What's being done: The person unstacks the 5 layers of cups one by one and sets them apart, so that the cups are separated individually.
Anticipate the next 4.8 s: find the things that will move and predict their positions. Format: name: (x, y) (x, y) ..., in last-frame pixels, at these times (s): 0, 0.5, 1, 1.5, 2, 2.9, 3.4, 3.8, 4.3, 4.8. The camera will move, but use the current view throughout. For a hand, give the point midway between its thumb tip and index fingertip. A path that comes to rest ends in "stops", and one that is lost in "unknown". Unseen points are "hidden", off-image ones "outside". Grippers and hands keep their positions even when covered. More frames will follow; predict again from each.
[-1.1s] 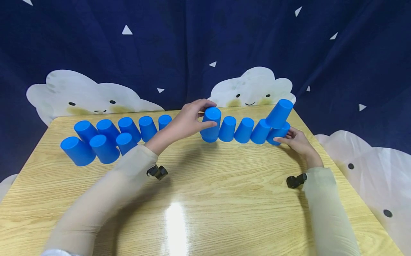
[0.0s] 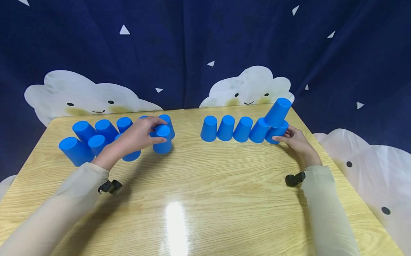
blue plastic cup: (162, 139) (151, 143) stops
left hand: (168, 132) (157, 137) (153, 138) (154, 135) (170, 126) (227, 117) (262, 107) (279, 104) (285, 101) (287, 104)

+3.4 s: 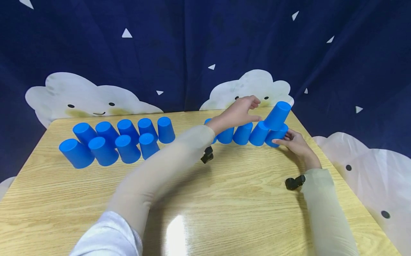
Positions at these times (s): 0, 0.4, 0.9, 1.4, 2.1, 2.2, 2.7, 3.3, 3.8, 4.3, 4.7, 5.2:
blue plastic cup: (277, 116) (277, 116) (278, 117) (277, 117) (271, 114) (268, 115) (254, 116) (225, 119) (203, 130) (184, 138) (172, 143) (169, 144)
left hand: (262, 110) (279, 107) (285, 105) (287, 107) (279, 105) (277, 106) (262, 108) (231, 111) (210, 124) (190, 133) (179, 138) (175, 140)

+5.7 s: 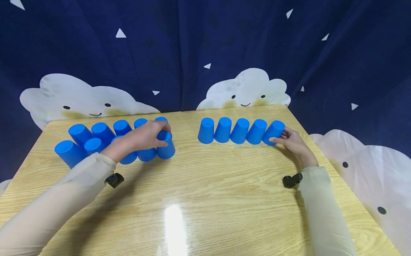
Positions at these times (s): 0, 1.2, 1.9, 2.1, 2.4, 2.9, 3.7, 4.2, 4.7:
blue plastic cup: (206, 130) (207, 131) (206, 132) (206, 133) (205, 141) (193, 154) (140, 165) (94, 168) (68, 176)
left hand: (171, 137) (212, 122) (212, 123) (212, 124) (211, 132) (199, 146) (141, 159) (92, 160) (62, 167)

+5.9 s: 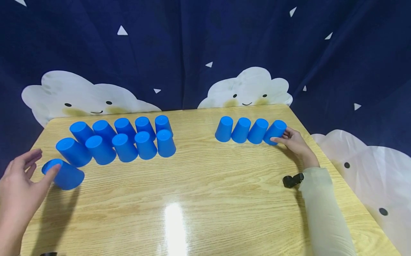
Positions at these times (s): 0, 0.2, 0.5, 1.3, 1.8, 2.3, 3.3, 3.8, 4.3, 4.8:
blue plastic cup: (224, 129) (224, 129) (224, 129) (224, 129) (224, 129) (225, 129) (225, 129) (225, 132) (215, 142) (200, 150)
left hand: (48, 158) (55, 152) (82, 141) (179, 127) (215, 124) (230, 118) (231, 120) (232, 124) (221, 134) (203, 142)

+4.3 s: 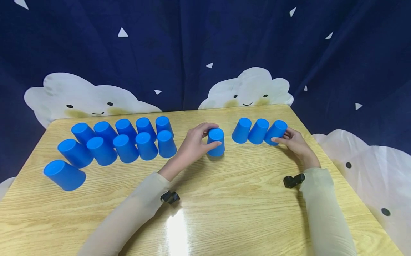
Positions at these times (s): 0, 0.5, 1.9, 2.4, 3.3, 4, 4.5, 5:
blue plastic cup: (216, 142) (200, 150) (110, 165) (97, 169) stops
left hand: (221, 134) (204, 142) (109, 156) (97, 160) (97, 152) (138, 141) (180, 134) (215, 130)

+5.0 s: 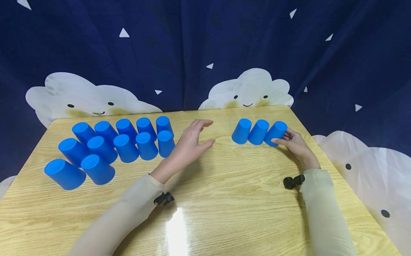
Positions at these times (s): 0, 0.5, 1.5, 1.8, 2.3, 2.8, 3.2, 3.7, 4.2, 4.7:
blue plastic cup: (241, 131) (241, 131) (243, 131) (243, 131) (238, 130) (237, 135) (231, 141) (217, 147) (199, 151) (175, 156)
left hand: (215, 131) (234, 128) (247, 124) (247, 123) (243, 123) (241, 128) (237, 135) (221, 141) (203, 144) (178, 149)

